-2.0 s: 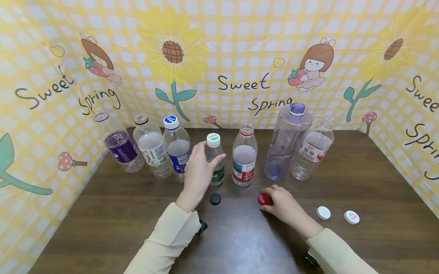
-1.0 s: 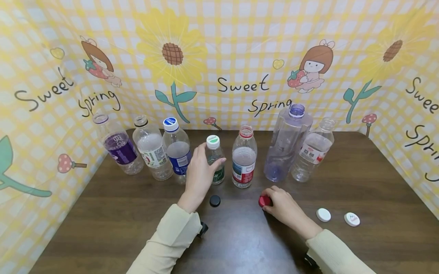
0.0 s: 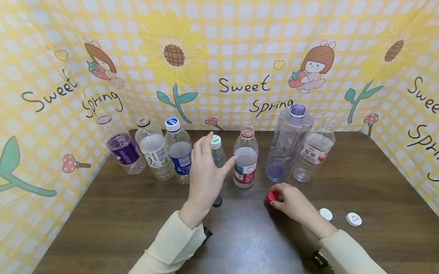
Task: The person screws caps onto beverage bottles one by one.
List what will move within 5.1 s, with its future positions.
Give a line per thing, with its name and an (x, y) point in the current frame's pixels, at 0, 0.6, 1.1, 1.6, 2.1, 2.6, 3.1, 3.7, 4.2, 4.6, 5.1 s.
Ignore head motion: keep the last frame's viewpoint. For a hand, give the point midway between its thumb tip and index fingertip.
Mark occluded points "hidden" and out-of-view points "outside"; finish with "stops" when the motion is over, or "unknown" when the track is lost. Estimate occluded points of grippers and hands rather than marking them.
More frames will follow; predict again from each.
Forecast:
clear bottle with red and blue label: (246, 159) (246, 159) (246, 159) (246, 160) (246, 173) (250, 193) (251, 204) (255, 211) stops
red bottle cap: (272, 196) (290, 187) (287, 189) (287, 187) (288, 179) (284, 172) (269, 173) (264, 180) (263, 182) stops
left hand: (218, 145) (237, 147) (237, 149) (237, 150) (240, 161) (244, 181) (246, 192) (250, 199) stops
right hand: (263, 197) (278, 189) (275, 191) (274, 188) (278, 180) (274, 172) (259, 174) (254, 180) (252, 181) (251, 182) (252, 187)

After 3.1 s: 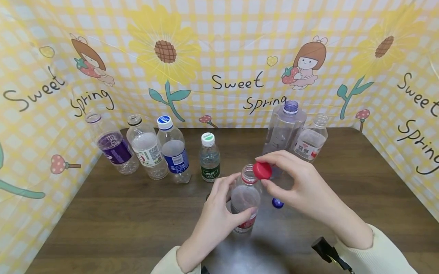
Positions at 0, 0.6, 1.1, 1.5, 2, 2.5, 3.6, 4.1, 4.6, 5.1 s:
red bottle cap: (262, 170) (258, 178) (257, 180) stops
left hand: (240, 190) (244, 197) stops
right hand: (252, 171) (248, 177) (245, 179) (245, 180) (245, 184) (242, 180) (242, 181) (245, 179) (243, 179) (241, 177)

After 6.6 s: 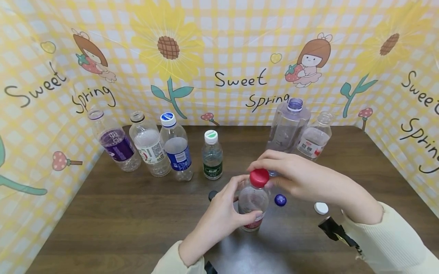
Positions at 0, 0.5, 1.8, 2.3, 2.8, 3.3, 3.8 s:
clear bottle with red and blue label: (254, 202) (253, 201) (253, 199) (246, 183) (242, 170) (246, 160) (247, 155)
red bottle cap: (259, 177) (259, 176) (259, 173) (248, 152) (242, 141) (247, 133) (249, 127)
left hand: (248, 193) (247, 194) (247, 190) (238, 172) (233, 159) (237, 150) (238, 145)
right hand: (252, 174) (247, 179) (248, 173) (265, 166) (276, 183) (271, 198) (270, 199)

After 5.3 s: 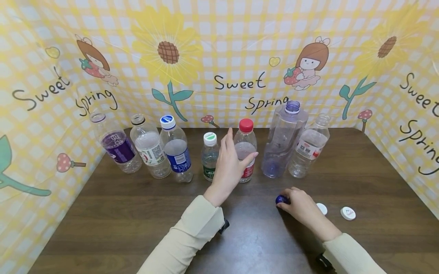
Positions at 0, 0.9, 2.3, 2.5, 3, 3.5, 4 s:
dark purple round cap: (281, 201) (297, 190) (308, 187) stops
left hand: (236, 140) (271, 150) (273, 145) stops
right hand: (271, 200) (286, 191) (296, 186) stops

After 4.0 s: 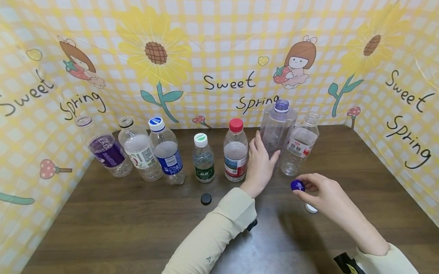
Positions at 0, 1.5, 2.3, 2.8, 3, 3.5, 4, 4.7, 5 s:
large translucent purple bottle: hidden (277, 139) (277, 141) (278, 145) (279, 149) (275, 160) (261, 181) (266, 191) (264, 192)
dark purple round cap: (297, 186) (296, 188) (300, 186) (306, 180) (310, 177) (314, 170) (307, 165) (277, 155) (274, 157)
right hand: (286, 186) (285, 187) (288, 186) (295, 180) (299, 177) (301, 171) (296, 165) (266, 154) (262, 156)

